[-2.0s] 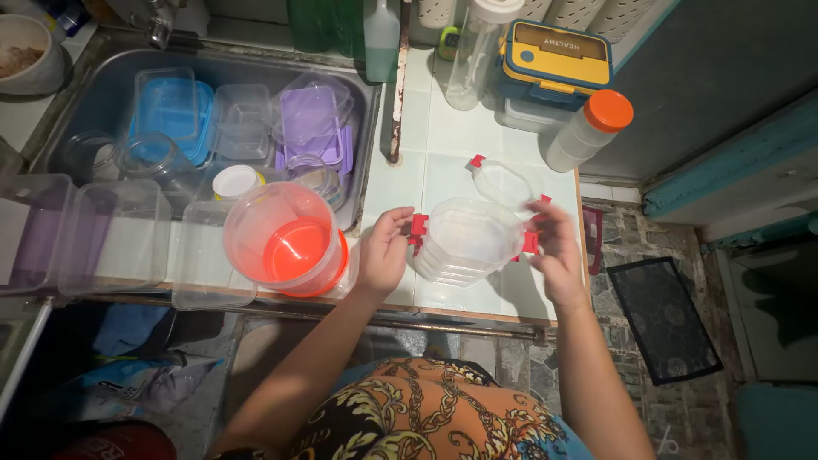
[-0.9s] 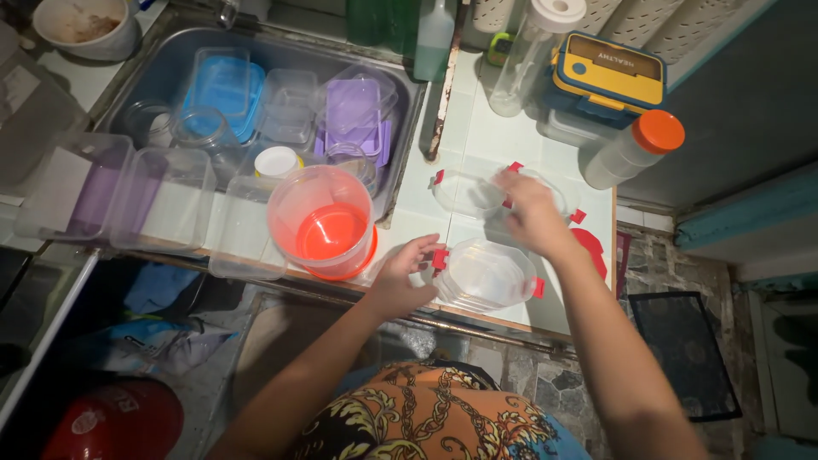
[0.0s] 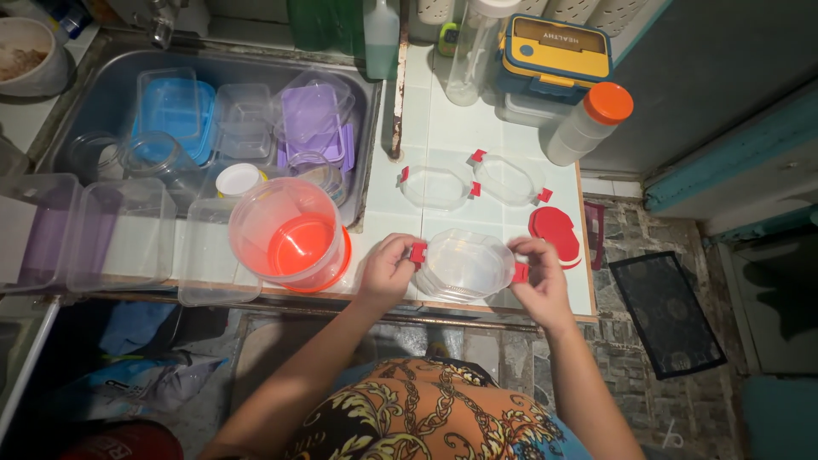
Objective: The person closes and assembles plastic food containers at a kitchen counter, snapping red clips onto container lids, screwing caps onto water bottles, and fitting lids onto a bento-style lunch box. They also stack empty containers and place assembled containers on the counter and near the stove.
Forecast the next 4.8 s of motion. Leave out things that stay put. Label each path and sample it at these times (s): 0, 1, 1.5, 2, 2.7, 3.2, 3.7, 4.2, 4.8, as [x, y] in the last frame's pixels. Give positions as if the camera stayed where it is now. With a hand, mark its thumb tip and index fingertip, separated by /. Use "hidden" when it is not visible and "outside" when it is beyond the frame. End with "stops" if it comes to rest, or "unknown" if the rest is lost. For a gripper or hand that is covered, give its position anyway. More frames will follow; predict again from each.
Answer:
clear oval container with red clips: [506, 179] [506, 179] [506, 179] [506, 179] [506, 179] [506, 179] [506, 179] [506, 179] [483, 209]
clear oval container with red clips: [436, 188] [436, 188] [436, 188] [436, 188] [436, 188] [436, 188] [436, 188] [440, 184] [399, 192]
clear oval container with red clips: [469, 261] [509, 224] [509, 219] [509, 219] [509, 219] [509, 219] [502, 222] [490, 268] [497, 304]
clear oval container with red clips: [464, 271] [464, 271] [464, 263] [460, 260] [563, 231] [480, 257] [437, 262] stops
clear oval container with red clips: [460, 280] [460, 280] [460, 280] [460, 280] [449, 263] [386, 251] [383, 250] [383, 270] [383, 270]
left hand: [407, 260]/[421, 246] [436, 302]/[421, 232] [416, 270]/[413, 233] [392, 271]/[405, 232] [454, 299]/[472, 285] [388, 287]/[392, 287] [395, 290]/[399, 274] [429, 220]/[435, 220] [398, 207]/[402, 210]
right hand: [511, 284]/[520, 253] [524, 258]/[517, 242] [501, 291]/[513, 262] [505, 294]/[515, 252] [561, 282]/[564, 273] [487, 311]/[484, 289] [498, 262]/[503, 231] [497, 271]/[495, 254] [488, 225]/[482, 220]

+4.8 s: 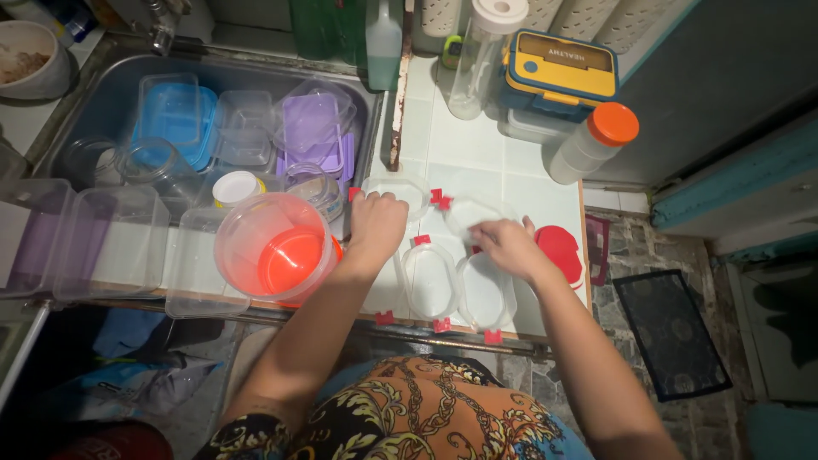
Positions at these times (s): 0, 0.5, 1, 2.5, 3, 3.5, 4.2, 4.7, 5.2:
clear oval container with red clips: [479, 217] [483, 234] stops
stack of red oval lids: [559, 254] [552, 262] [533, 317] stops
orange screw cap: [613, 123] [613, 123] [613, 123] outside [579, 348] [535, 313] stops
frosted plastic bottle: [579, 155] [579, 155] [579, 155] [608, 340] [644, 273] [614, 262] [545, 261] stops
tall clear water bottle: [479, 70] [479, 70] [479, 70] [479, 70] [479, 70] [479, 70] [490, 38] [470, 122] [370, 425]
white bottle cap with purple spout and straw: [500, 11] [500, 11] [500, 11] [500, 11] [500, 11] [500, 11] outside [557, 104] [476, 427]
left hand: [392, 215]/[397, 218] [485, 310]/[489, 264] [508, 332]/[507, 249] [636, 295]/[673, 331] [648, 308]/[651, 240] [616, 307]/[630, 224] [490, 217]/[437, 155] [524, 204]/[485, 113] [412, 364]/[527, 374]
right hand: [483, 233]/[477, 228] [541, 273]/[555, 250] [594, 202]/[624, 180] outside [575, 376]/[626, 347] [702, 235]/[751, 219] [460, 15]/outside [544, 157]/[639, 53] [553, 420]/[625, 258]

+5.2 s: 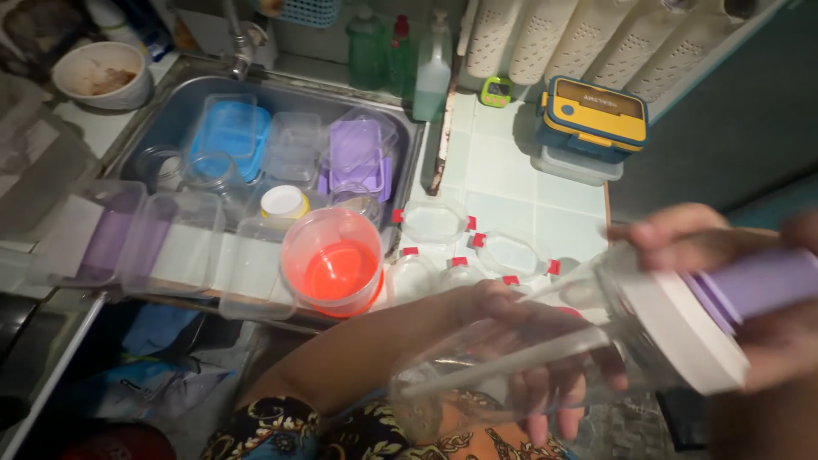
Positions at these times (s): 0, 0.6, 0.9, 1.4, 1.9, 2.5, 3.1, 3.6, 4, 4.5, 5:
tall clear water bottle: [518, 360] [373, 192] [352, 191] [380, 206] [382, 231] [295, 242] [192, 138] [193, 94] [529, 70] [588, 140] [498, 129]
white bottle cap with purple spout and straw: [684, 319] [499, 156] [491, 184] [520, 218] [509, 202] [634, 166] [382, 215] [384, 230] stops
left hand: [512, 337]/[613, 362] [412, 224]/[419, 120] [391, 195]/[422, 147] [419, 216]/[464, 180] [419, 263]/[431, 168] [308, 285]/[317, 180] [226, 163]/[142, 95] [208, 96]/[120, 27] [557, 148]/[472, 29] [606, 163]/[578, 98] [525, 144]/[476, 102]
right hand: [669, 384]/[773, 217] [526, 172]/[525, 105] [556, 124]/[489, 108] [516, 200]/[480, 163] [597, 247]/[553, 149] [621, 256]/[638, 131] [380, 246]/[375, 178] [398, 238]/[400, 147] [670, 138]/[701, 102] [736, 210]/[741, 201] [658, 134]/[654, 143]

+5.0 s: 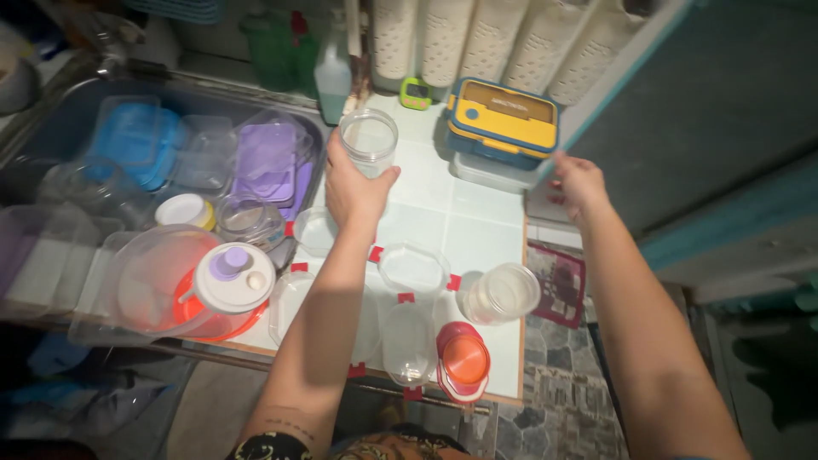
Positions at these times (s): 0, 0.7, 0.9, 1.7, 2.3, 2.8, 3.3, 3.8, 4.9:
yellow and blue lunch box lid: [505, 119] [515, 122] [534, 108] [459, 330] [374, 431] outside outside [433, 419] [668, 290]
blue divided lunch box base: [500, 142] [512, 144] [531, 132] [457, 338] [373, 413] outside outside [435, 438] outside
left hand: [397, 169]/[335, 126] [401, 180]/[340, 143] [447, 217]/[438, 186] [395, 303]/[386, 282] [374, 432]/[380, 359] outside/[404, 404] [454, 458]/[433, 405] [406, 416]/[401, 373] [591, 190]/[567, 156]
right hand: [558, 151]/[560, 158] [547, 125]/[550, 128] [580, 118]/[568, 110] [530, 351]/[532, 317] [438, 444]/[464, 374] [523, 455]/[541, 421] [575, 422]/[580, 432] [486, 379]/[507, 393] [808, 434]/[747, 326]

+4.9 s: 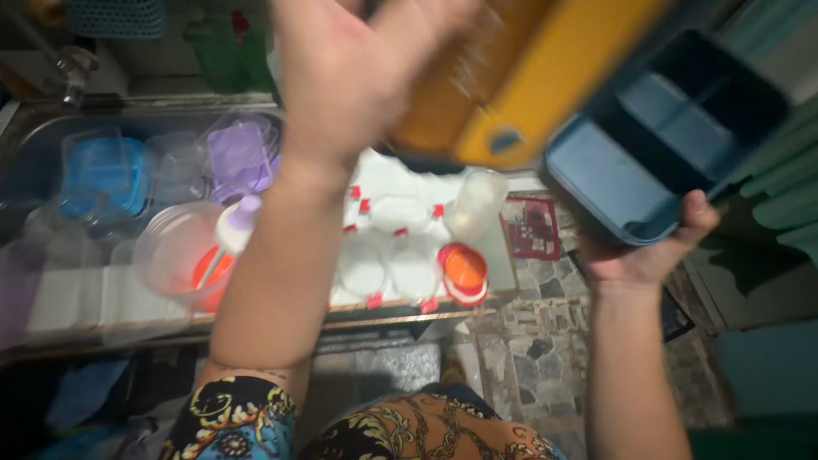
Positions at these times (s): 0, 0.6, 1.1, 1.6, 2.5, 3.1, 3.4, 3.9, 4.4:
yellow and blue lunch box lid: [524, 70] [490, 139] [464, 172] [431, 189] stops
blue divided lunch box base: [665, 138] [675, 87] [539, 126] [463, 162] stops
clear square container: [442, 97] [442, 97] [442, 97] [442, 97] [443, 194] [266, 389] [262, 400] [284, 352] [320, 348]
clear square lid with red sticker: [443, 88] [443, 88] [443, 88] [443, 88] [454, 175] [291, 350] [292, 354] [319, 298] [375, 297]
left hand: [455, 16]/[435, 1] [480, 146]/[495, 137] [451, 199]/[465, 200] [404, 175]/[420, 155] [365, 290]/[421, 219] outside/[256, 419] outside/[250, 436] outside/[300, 379] [309, 430]/[295, 340]
right hand: [698, 203]/[647, 147] [682, 152]/[668, 128] [560, 122]/[559, 116] [512, 122]/[513, 123] [526, 186]/[524, 201] outside/[280, 446] outside [383, 443]/[323, 425] [391, 437]/[330, 354]

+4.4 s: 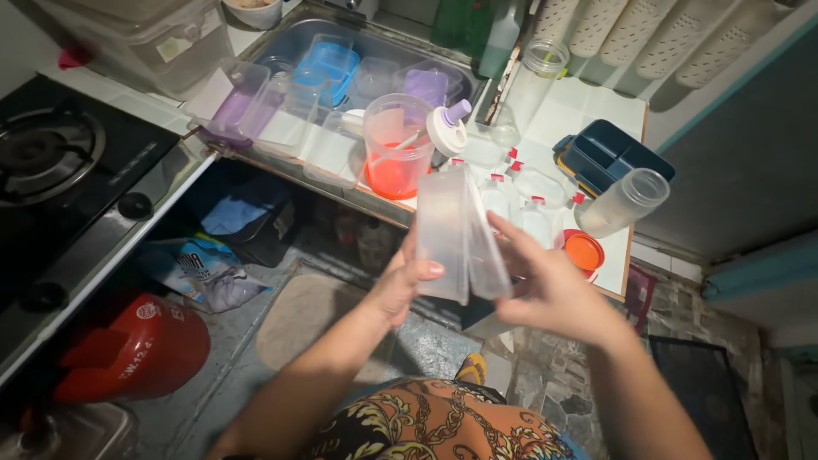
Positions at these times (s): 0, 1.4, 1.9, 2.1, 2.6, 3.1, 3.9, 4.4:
clear square container: [442, 236] [736, 53] [760, 88] [734, 109] [729, 65] hidden hidden hidden
clear square lid with red sticker: [486, 236] [692, 132] hidden hidden hidden hidden hidden hidden
left hand: [431, 270]/[435, 214] [644, 79]/[650, 86] [689, 68]/[663, 95] [667, 89]/[653, 100] [641, 110]/[626, 126] [223, 208]/[240, 195] [10, 38]/[51, 46] outside
right hand: [500, 306]/[487, 218] [730, 148]/[737, 148] [763, 126]/[746, 130] [743, 153]/[734, 152] [765, 51]/[783, 43] [327, 188]/[332, 148] outside outside

